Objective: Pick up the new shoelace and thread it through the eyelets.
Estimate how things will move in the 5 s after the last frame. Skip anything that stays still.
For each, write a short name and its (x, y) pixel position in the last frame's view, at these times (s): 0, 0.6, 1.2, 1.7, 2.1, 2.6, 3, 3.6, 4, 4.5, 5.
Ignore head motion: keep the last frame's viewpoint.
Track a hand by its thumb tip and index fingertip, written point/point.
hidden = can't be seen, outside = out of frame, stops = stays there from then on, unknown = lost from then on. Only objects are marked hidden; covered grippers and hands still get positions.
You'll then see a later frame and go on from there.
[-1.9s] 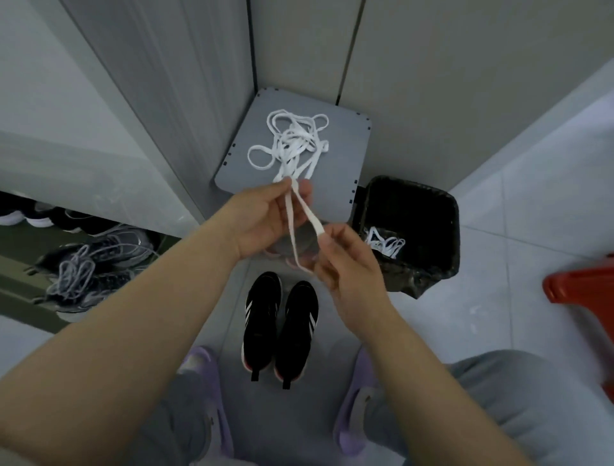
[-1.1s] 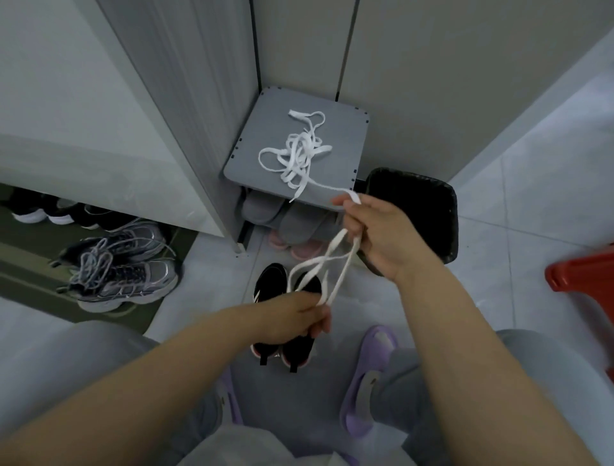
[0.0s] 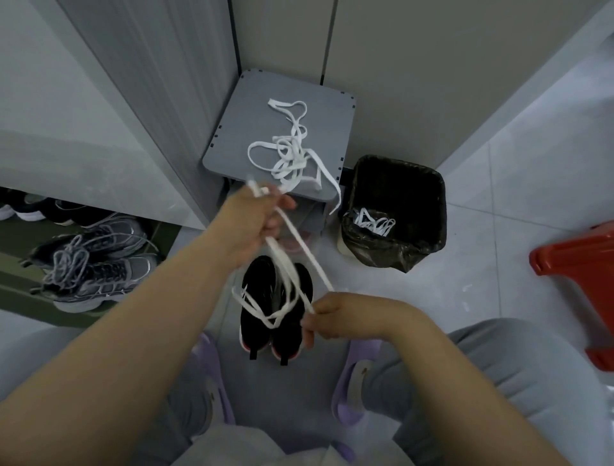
white flat shoelace: (286, 274) (312, 313) (283, 269) (270, 281) (278, 271) (285, 322) (293, 345) (412, 437) (418, 443) (309, 357) (337, 380)
black sneaker with white stripes: (290, 312) (290, 312) (290, 312) (292, 306) (299, 309) (288, 381) (289, 392) (284, 389) stops
left hand: (278, 194)/(283, 198) (243, 344)/(250, 360) (266, 263)/(272, 273) (251, 287)/(258, 291) (256, 256)/(266, 269) (250, 260)/(266, 281) (260, 292)/(274, 329) unknown
right hand: (299, 321)/(306, 346) (366, 228)/(362, 229) (314, 296)/(312, 306) (309, 314)/(308, 316) (316, 298)/(321, 310) (316, 384)/(328, 396) (323, 389)/(336, 413) (484, 415)/(482, 416) outside (303, 375)/(322, 396) (382, 373)/(395, 385)

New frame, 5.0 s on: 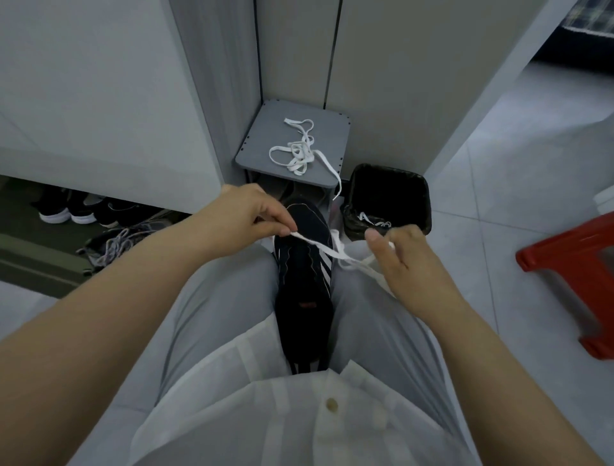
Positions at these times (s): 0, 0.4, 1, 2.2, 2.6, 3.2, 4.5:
white flat shoelace: (340, 255) (330, 252) (304, 230) (292, 237) stops
black sneaker with white stripes: (304, 286) (304, 286) (304, 286) (297, 286) (299, 288) (298, 289) (296, 298)
left hand: (292, 227)/(302, 228) (283, 234)/(287, 231) (285, 236)/(289, 236) (278, 249)/(277, 247) (279, 247)/(283, 236) (281, 251)/(291, 240) (288, 246)/(293, 236)
right hand: (366, 234)/(378, 262) (347, 241)/(350, 238) (320, 227)/(322, 229) (297, 268)/(306, 248) (313, 252)/(307, 242) (313, 259)/(308, 255) (286, 251)/(302, 242)

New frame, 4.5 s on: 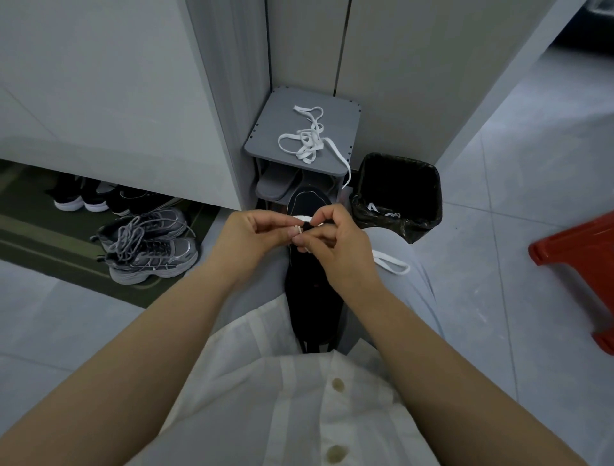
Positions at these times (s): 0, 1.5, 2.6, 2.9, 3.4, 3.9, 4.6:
white flat shoelace: (304, 221) (323, 230) (283, 236) (284, 235) (310, 233) (301, 219) (280, 178)
left hand: (296, 231)/(302, 221) (287, 251)/(287, 254) (265, 246)/(267, 227) (258, 228)/(265, 229) (275, 235)/(276, 240) (266, 232)/(252, 255) (291, 252)/(275, 273)
right hand: (295, 236)/(311, 226) (299, 196)/(325, 209) (267, 242)/(265, 248) (272, 240)/(275, 246) (308, 206)/(322, 205) (320, 197)/(332, 202) (287, 80)/(286, 123)

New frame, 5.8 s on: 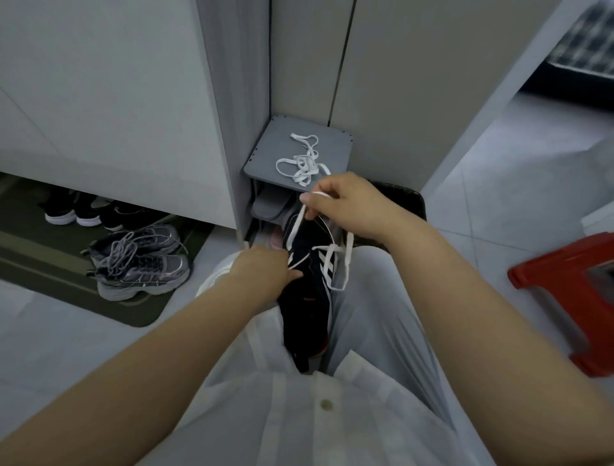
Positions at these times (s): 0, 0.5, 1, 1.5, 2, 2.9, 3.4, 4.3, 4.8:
white flat shoelace: (326, 250) (319, 244) (297, 208) (313, 253) (292, 268) (295, 290) (285, 296) (293, 252) (324, 271)
black sneaker with white stripes: (309, 285) (309, 285) (309, 285) (309, 285) (309, 285) (309, 285) (307, 298) (319, 292) (319, 292)
left hand: (297, 268)/(279, 258) (283, 252)/(290, 282) (286, 273)/(267, 285) (338, 340)/(325, 358) (287, 276)/(269, 291) (299, 304)/(277, 315) (280, 303)/(261, 313) (198, 156)/(212, 174) (341, 234)/(335, 254)
right hand: (300, 193)/(306, 214) (315, 219)/(327, 220) (300, 166)/(313, 174) (306, 224)/(320, 235) (312, 230)/(315, 237) (301, 253)/(304, 254) (290, 269)/(283, 261) (400, 278)/(418, 284) (333, 236)/(316, 220)

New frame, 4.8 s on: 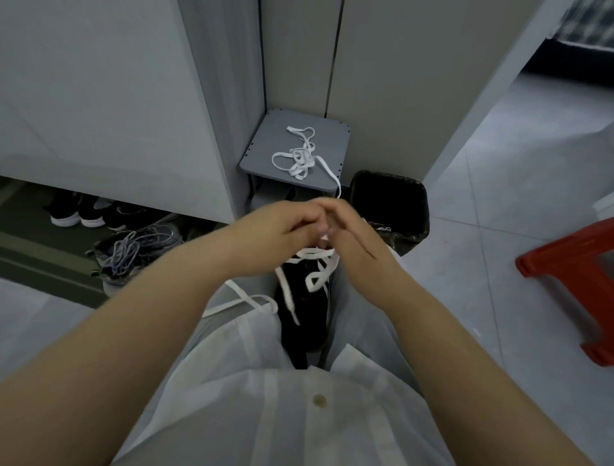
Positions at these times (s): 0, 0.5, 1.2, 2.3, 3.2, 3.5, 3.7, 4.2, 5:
white flat shoelace: (312, 264) (322, 259) (307, 242) (311, 239) (305, 249) (312, 252) (311, 252) (290, 252) (318, 243)
black sneaker with white stripes: (305, 298) (305, 298) (305, 298) (308, 282) stops
left hand: (329, 226)/(322, 246) (294, 255)/(301, 266) (296, 269)/(304, 248) (305, 252)/(305, 245) (262, 238)/(261, 245) (279, 262)/(265, 270) (278, 228)/(272, 251) (273, 274)/(257, 286) (301, 253)/(291, 252)
right hand: (320, 229)/(304, 212) (366, 262)/(366, 252) (324, 243)/(322, 248) (314, 250)/(313, 251) (362, 215)/(348, 209) (364, 240)/(357, 229) (395, 250)/(383, 230) (323, 225)/(324, 234) (377, 210)/(363, 206)

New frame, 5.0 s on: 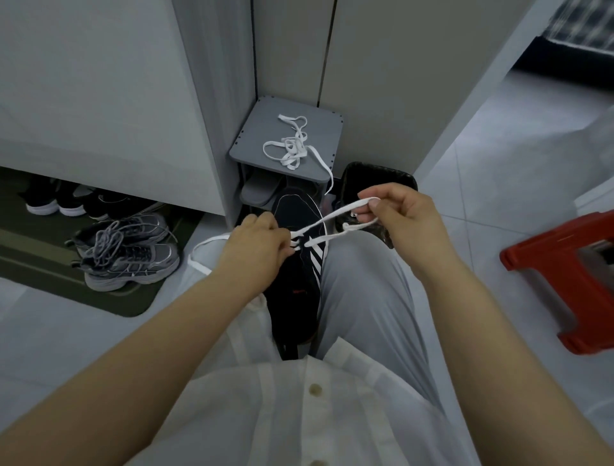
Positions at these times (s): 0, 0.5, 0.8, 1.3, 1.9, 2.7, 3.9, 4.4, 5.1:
white flat shoelace: (312, 233) (262, 256) (245, 263) (265, 253) (277, 246) (246, 247) (285, 273) (284, 281) (281, 282)
left hand: (294, 244)/(284, 243) (205, 222)/(189, 231) (212, 287)/(178, 306) (254, 215)/(245, 235) (265, 239)/(269, 233) (267, 98)/(295, 78) (267, 235)/(273, 239) (279, 245)/(275, 244) (264, 237)/(269, 237)
right hand: (373, 200)/(359, 197) (322, 235)/(323, 247) (305, 245)/(309, 248) (319, 254)/(327, 227) (302, 270)/(297, 266) (246, 213)/(230, 204) (291, 241)/(287, 240) (266, 236)/(270, 238) (281, 249)/(276, 246)

